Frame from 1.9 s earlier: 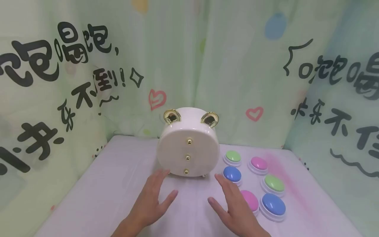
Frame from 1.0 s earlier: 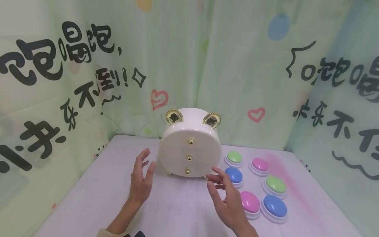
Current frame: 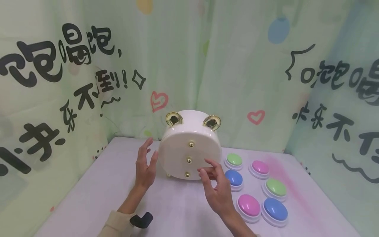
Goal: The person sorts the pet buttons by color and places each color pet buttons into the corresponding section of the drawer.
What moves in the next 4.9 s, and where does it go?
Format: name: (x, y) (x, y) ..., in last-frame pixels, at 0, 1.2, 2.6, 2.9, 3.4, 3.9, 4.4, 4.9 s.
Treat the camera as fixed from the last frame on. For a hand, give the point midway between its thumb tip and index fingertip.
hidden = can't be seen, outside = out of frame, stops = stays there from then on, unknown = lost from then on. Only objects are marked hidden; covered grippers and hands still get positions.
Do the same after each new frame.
white drawer with gold knob: (191, 142) (191, 142) (191, 142) (190, 144) (189, 148) (189, 152) (189, 154) (189, 158)
left hand: (161, 144) (167, 135) (167, 135) (166, 135) (166, 136) (166, 137) stops
right hand: (207, 164) (196, 150) (196, 145) (196, 149) (195, 156) (195, 160) (194, 163) (194, 167)

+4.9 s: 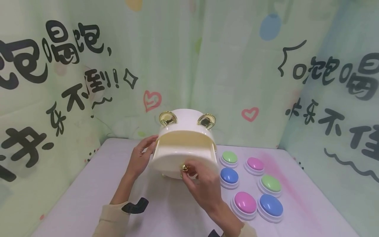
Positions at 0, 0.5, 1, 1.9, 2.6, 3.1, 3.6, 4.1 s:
right hand: (189, 168) (192, 168) (212, 158) (265, 142) (270, 152) (267, 162) (267, 167) (270, 170)

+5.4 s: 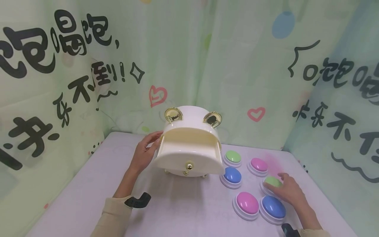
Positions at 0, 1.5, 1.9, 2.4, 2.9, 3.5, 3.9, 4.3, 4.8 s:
green pet button: (272, 184) (274, 183) (276, 179) (278, 174) (276, 168) (272, 161) (268, 160) (264, 159) (259, 157)
right hand: (276, 177) (278, 177) (280, 174) (283, 170) (281, 163) (276, 157) (272, 155) (268, 155) (263, 153)

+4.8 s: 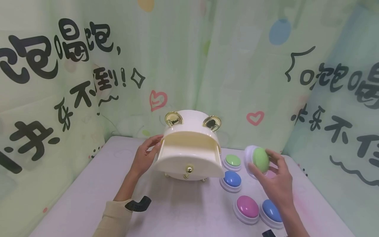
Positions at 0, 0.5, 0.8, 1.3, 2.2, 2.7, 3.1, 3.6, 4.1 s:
green pet button: (258, 160) (252, 158) (246, 156) (238, 154) (229, 150) (224, 148) (219, 147) (214, 148) (207, 151)
right hand: (262, 156) (256, 155) (251, 153) (244, 151) (233, 147) (230, 146) (225, 145) (220, 146) (219, 146)

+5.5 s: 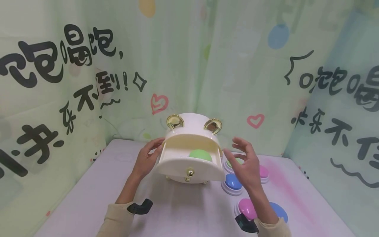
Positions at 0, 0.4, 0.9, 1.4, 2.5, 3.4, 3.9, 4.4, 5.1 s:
right hand: (234, 144) (237, 144) (237, 146) (237, 149) (236, 153) (238, 156) (238, 158) (238, 159) (238, 162)

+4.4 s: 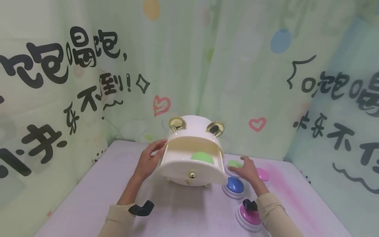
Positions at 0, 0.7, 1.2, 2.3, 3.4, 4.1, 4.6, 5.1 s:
green pet button: (234, 166) (234, 166) (234, 166) (234, 165) (234, 165) (236, 162) (236, 160) (238, 159)

